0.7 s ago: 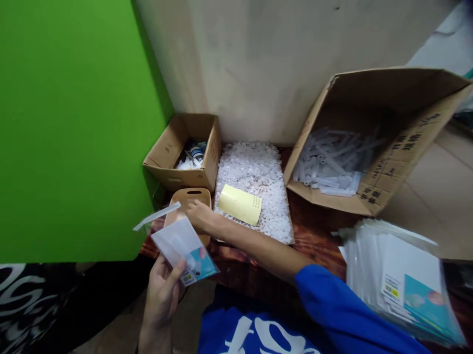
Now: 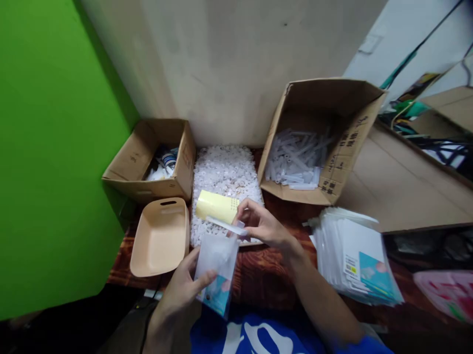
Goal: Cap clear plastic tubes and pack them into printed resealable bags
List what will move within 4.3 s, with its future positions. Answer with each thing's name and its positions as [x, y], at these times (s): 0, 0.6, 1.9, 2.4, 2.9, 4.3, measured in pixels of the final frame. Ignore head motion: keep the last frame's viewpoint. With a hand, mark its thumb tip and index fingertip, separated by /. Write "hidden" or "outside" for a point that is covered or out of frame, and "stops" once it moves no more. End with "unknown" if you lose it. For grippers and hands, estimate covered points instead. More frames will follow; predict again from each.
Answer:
printed resealable bag: [217, 272] [242, 265] [264, 270] [273, 261] [268, 236] [258, 258]
white adhesive backing strip: [225, 226] [251, 218] [154, 167] hidden hidden hidden
left hand: [218, 268]/[217, 247] [243, 258]/[239, 244] [143, 155]/[149, 155] [170, 152]/[169, 151] [255, 234]/[260, 231] [254, 290]/[252, 289]
right hand: [237, 231]/[233, 222] [278, 227]/[248, 249] [266, 237]/[257, 242] [282, 230]/[272, 231] [290, 236]/[280, 220] [280, 285]/[280, 287]

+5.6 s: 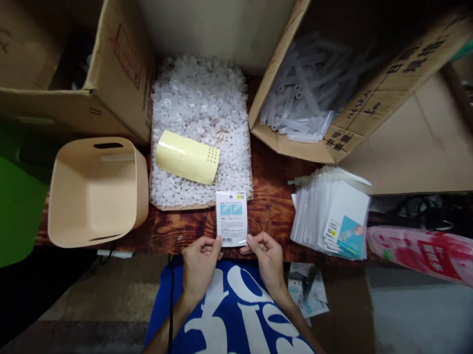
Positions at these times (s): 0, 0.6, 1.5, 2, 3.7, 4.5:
printed resealable bag: [231, 218] [232, 220] [236, 231] [242, 236] hidden hidden
left hand: [222, 237]/[220, 248] [219, 234]/[219, 248] [231, 250]/[223, 251] [239, 257]/[230, 259] [226, 188]/[229, 187] [220, 182]/[224, 186]
right hand: [248, 236]/[251, 247] [259, 223]/[254, 243] [261, 244]/[256, 248] [255, 254]/[242, 235] unknown

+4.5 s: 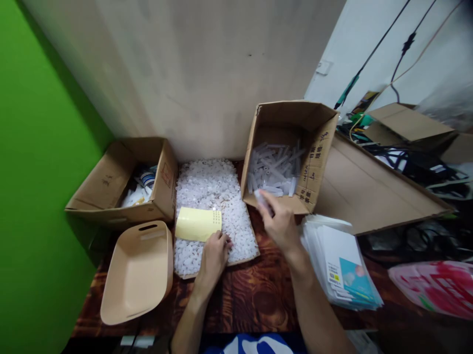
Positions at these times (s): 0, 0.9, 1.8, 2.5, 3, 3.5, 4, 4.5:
printed resealable bag: [346, 264] [346, 264] [346, 264] [346, 264] [346, 264] [346, 264] [346, 264] [289, 272]
clear plastic tube: [264, 204] [252, 249] [264, 242] [257, 241] [264, 246] [273, 253] [276, 258] hidden
left hand: [229, 243]/[232, 246] [242, 235]/[240, 234] [222, 211]/[221, 212] [249, 243]/[252, 239] [255, 246]/[253, 253] [260, 254]/[267, 252] [337, 261]/[320, 263] [285, 271]/[272, 259]
right hand: [260, 204]/[257, 191] [248, 246]/[245, 248] [257, 240]/[257, 237] [266, 242]/[261, 241] [272, 244]/[268, 245] [278, 248]/[272, 252] [277, 241]/[270, 240] unknown

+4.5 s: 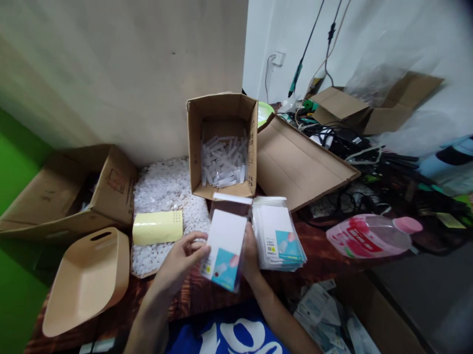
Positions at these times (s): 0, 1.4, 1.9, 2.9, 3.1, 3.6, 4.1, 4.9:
printed resealable bag: [224, 249] [65, 319] [51, 317] [113, 288] [138, 274] [167, 264] [195, 268] [195, 270]
white adhesive backing strip: [232, 199] [64, 292] [19, 278] [134, 227] [158, 221] [189, 220] [189, 225] hidden
left hand: [212, 247]/[209, 240] [35, 353]/[49, 340] [25, 336]/[40, 321] [109, 285]/[107, 270] [124, 274]/[127, 260] [144, 256]/[155, 248] [191, 257]/[197, 246] [178, 229]/[182, 234]

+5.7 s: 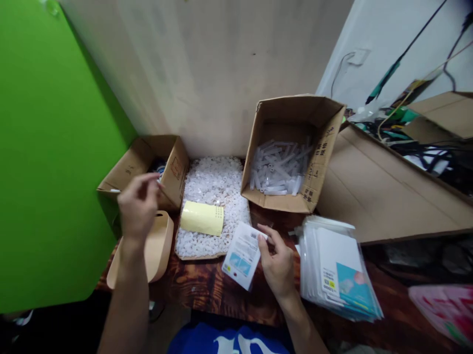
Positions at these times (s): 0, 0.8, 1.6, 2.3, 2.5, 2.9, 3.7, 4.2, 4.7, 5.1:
printed resealable bag: [243, 255] [239, 235] [240, 265] [240, 267] [239, 267] [238, 266] [239, 267] [240, 270] [242, 269] [243, 263]
left hand: [161, 185]/[163, 178] [228, 241]/[227, 236] [230, 294]/[229, 297] [231, 295]/[231, 301] [231, 294]/[232, 300] [232, 292]/[231, 300] [222, 280]/[225, 297] [241, 287]/[237, 289] [239, 288]/[235, 287] [248, 287]/[237, 275]
right hand: [261, 236]/[258, 227] [253, 244]/[252, 244] [264, 301]/[264, 291] [256, 286]/[257, 298] [255, 286]/[257, 299] [253, 282]/[257, 297] [256, 278]/[261, 298] [264, 283]/[266, 289] [250, 283]/[251, 281] [250, 280]/[255, 283]

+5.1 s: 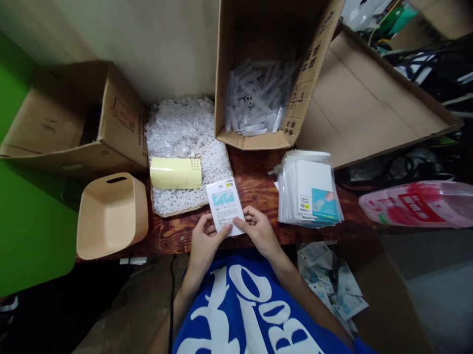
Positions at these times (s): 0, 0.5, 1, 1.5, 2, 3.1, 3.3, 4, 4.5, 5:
printed resealable bag: [225, 206] [228, 205] [223, 227] [225, 230] [234, 236] [228, 230] [222, 220] [223, 232] [219, 236] [224, 233]
left hand: [231, 225]/[221, 218] [226, 223]/[220, 214] [217, 229]/[223, 215] [221, 218]/[226, 213] [223, 221]/[233, 214] [224, 217]/[230, 216] [224, 212]/[227, 212] [218, 211]/[218, 217] [209, 204]/[207, 210] [221, 213]/[220, 211]
right hand: [233, 219]/[238, 220] [236, 213]/[238, 212] [228, 214]/[220, 216] [229, 216]/[230, 222] [230, 214]/[231, 224] [233, 216]/[233, 224] [229, 218]/[231, 223] [222, 221]/[228, 232] [227, 227]/[234, 238] [236, 221]/[242, 231]

